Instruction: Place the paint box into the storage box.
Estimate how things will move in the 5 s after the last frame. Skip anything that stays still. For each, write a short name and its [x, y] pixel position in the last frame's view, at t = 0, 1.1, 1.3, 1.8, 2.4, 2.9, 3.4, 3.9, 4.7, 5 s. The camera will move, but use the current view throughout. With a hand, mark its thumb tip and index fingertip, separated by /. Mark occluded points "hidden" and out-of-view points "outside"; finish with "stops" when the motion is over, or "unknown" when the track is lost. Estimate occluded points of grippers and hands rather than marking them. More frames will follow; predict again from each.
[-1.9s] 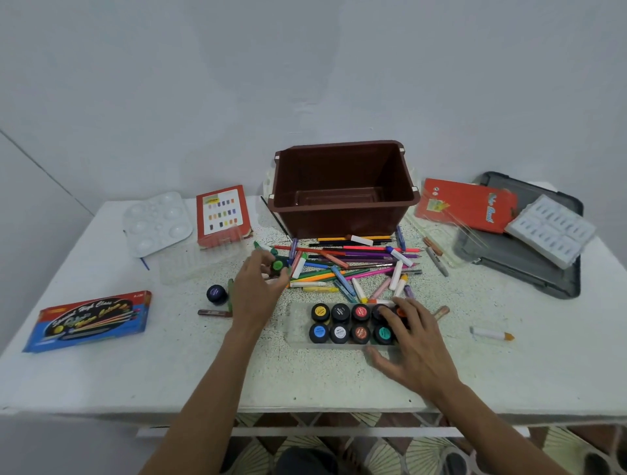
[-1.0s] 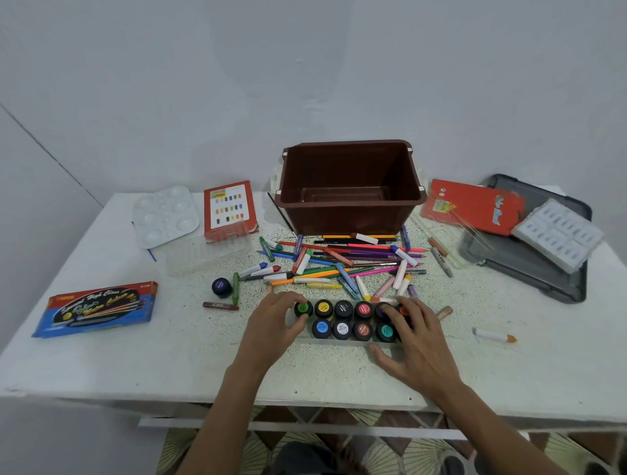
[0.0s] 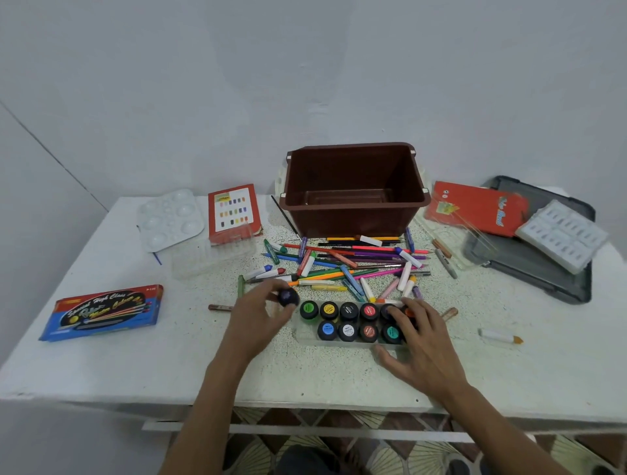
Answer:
dark blue paint jar: [287, 297] [307, 331] [306, 331] hidden hidden hidden [309, 331] stops
left hand: [294, 308]/[291, 289] [310, 341]/[307, 330] [311, 341]/[307, 330] [314, 341]/[311, 307] [317, 342]/[309, 306] [317, 344]/[308, 307] [315, 337]/[309, 305] [309, 312]/[313, 304] [313, 315]/[314, 305] [332, 327]/[330, 303]
right hand: [377, 348]/[393, 313] [377, 347]/[393, 313] [378, 346]/[393, 312] [335, 355]/[331, 327] [334, 342]/[326, 323] [329, 337]/[329, 328] [330, 328]/[332, 326] [329, 313]/[330, 310] [343, 313]/[341, 305] [346, 316]/[345, 307]

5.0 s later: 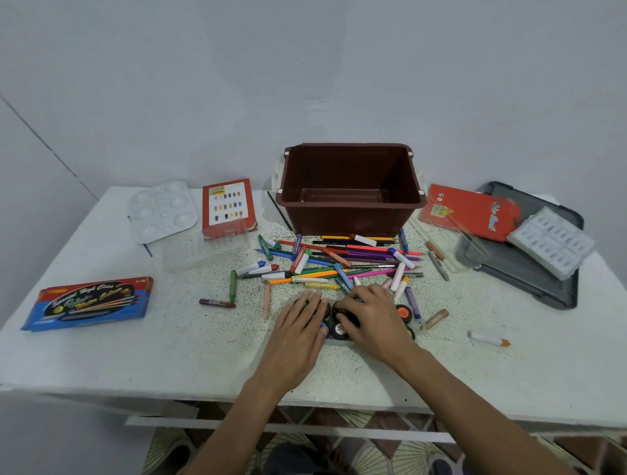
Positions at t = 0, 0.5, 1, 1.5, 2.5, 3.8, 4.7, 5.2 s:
left hand: [324, 325]/[322, 301] [323, 325]/[321, 300] [322, 326]/[320, 301] [329, 336]/[328, 305] [354, 349]/[345, 308] [367, 356]/[360, 310] stops
right hand: [339, 315]/[338, 305] [341, 312]/[342, 310] [341, 336]/[340, 328] [353, 336]/[353, 324] [367, 315]/[365, 306] [383, 317]/[380, 309] [374, 351]/[381, 315] [406, 340]/[406, 324]

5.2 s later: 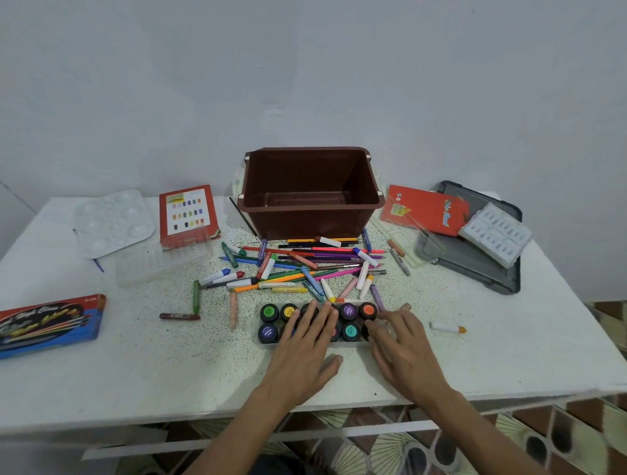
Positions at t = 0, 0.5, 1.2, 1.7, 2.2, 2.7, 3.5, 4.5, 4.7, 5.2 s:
clear paint box lid: [408, 237] [408, 237] [408, 237] [408, 237] [408, 237] [408, 237] [408, 237] [409, 236] [411, 236] [438, 243]
left hand: [338, 356]/[329, 312] [346, 360]/[343, 315] [345, 359]/[343, 315] [346, 359]/[344, 315] [344, 358]/[339, 314] [331, 349]/[311, 305] [318, 345]/[303, 311] [391, 243]/[392, 228] [393, 241]/[391, 235] [391, 232]/[388, 215]
right hand: [373, 336]/[372, 321] [372, 338]/[369, 325] [371, 321]/[368, 307] [369, 316]/[369, 312] [351, 339]/[358, 305] [334, 348]/[347, 308] [342, 325]/[343, 291] [430, 252]/[429, 250] [432, 261]/[431, 259] [481, 277]/[476, 267]

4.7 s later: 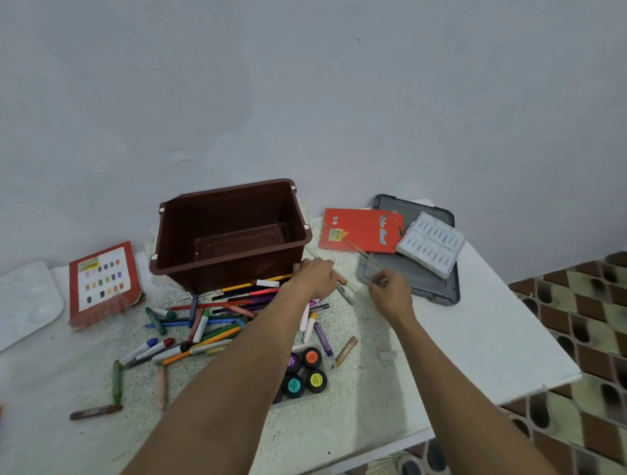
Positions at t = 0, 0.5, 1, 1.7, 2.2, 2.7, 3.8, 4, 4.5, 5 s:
clear paint box lid: [347, 263] [371, 270] [349, 302] [255, 380] [247, 367] [252, 383] [259, 383] stops
left hand: [331, 272]/[330, 264] [325, 265]/[321, 245] [289, 284]/[294, 287] [181, 383]/[184, 374] [165, 370]/[176, 365] [187, 382]/[186, 383] [259, 384]/[254, 353] stops
right hand: [373, 285]/[372, 282] [418, 298]/[412, 287] [408, 307]/[410, 285] [325, 346]/[317, 340] [332, 329]/[318, 327] [324, 357]/[322, 359] [307, 375]/[307, 364] [307, 376]/[307, 358] [309, 374]/[322, 350] [310, 373]/[320, 355]

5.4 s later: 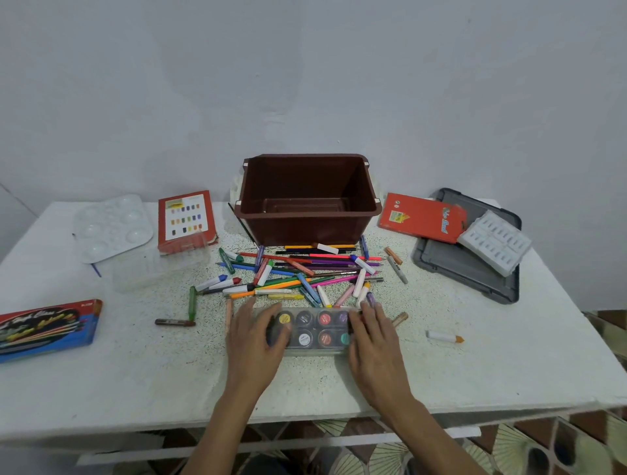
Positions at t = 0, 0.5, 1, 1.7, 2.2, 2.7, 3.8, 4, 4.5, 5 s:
clear paint box with paint jars: [315, 332] [315, 332] [315, 332] [315, 332] [312, 331] [313, 336] [312, 183] [310, 198] [309, 217] [306, 215]
clear paint box lid: [315, 327] [312, 327] [309, 326] [310, 326] [311, 327] [310, 331] [310, 177] [310, 193] [308, 213] [305, 212]
left hand: [287, 319]/[280, 304] [268, 318]/[237, 310] [268, 318]/[250, 321] [270, 319]/[270, 304] [286, 357]/[281, 301] [283, 360]/[284, 304] [291, 200]/[287, 161] [290, 213]/[286, 182] [285, 222]/[278, 208] [292, 210]/[274, 205]
right hand: [351, 337]/[352, 314] [327, 342]/[342, 308] [325, 341]/[344, 311] [321, 339]/[337, 312] [330, 354]/[334, 307] [330, 358]/[332, 305] [328, 197]/[334, 159] [325, 210]/[329, 178] [326, 219]/[332, 204] [323, 215]/[329, 206]

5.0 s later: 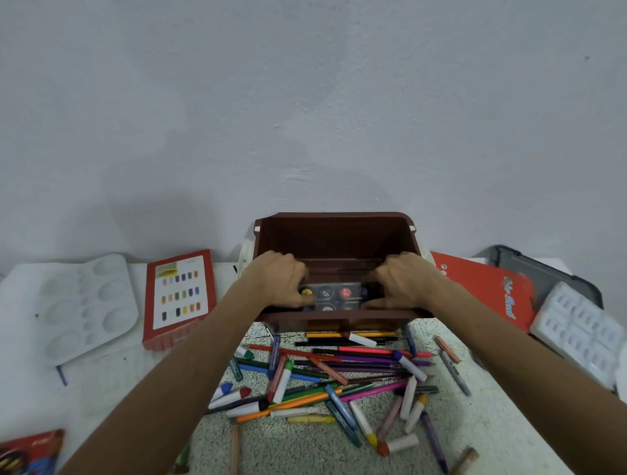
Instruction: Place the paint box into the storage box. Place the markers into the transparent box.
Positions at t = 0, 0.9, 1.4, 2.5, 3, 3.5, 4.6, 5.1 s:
transparent ribbed marker box: [132, 368] [132, 368] [132, 368] [210, 405] [325, 452] outside outside outside
left hand: [317, 292]/[293, 279] [302, 250]/[305, 255] [145, 334]/[150, 327] [155, 408]/[135, 376] [270, 470]/[265, 415] outside/[308, 431] outside/[376, 441] outside/[373, 453]
right hand: [357, 300]/[363, 280] [376, 255]/[385, 266] [228, 344]/[230, 341] [277, 393]/[274, 364] [402, 450]/[393, 419] outside/[388, 465] outside outside

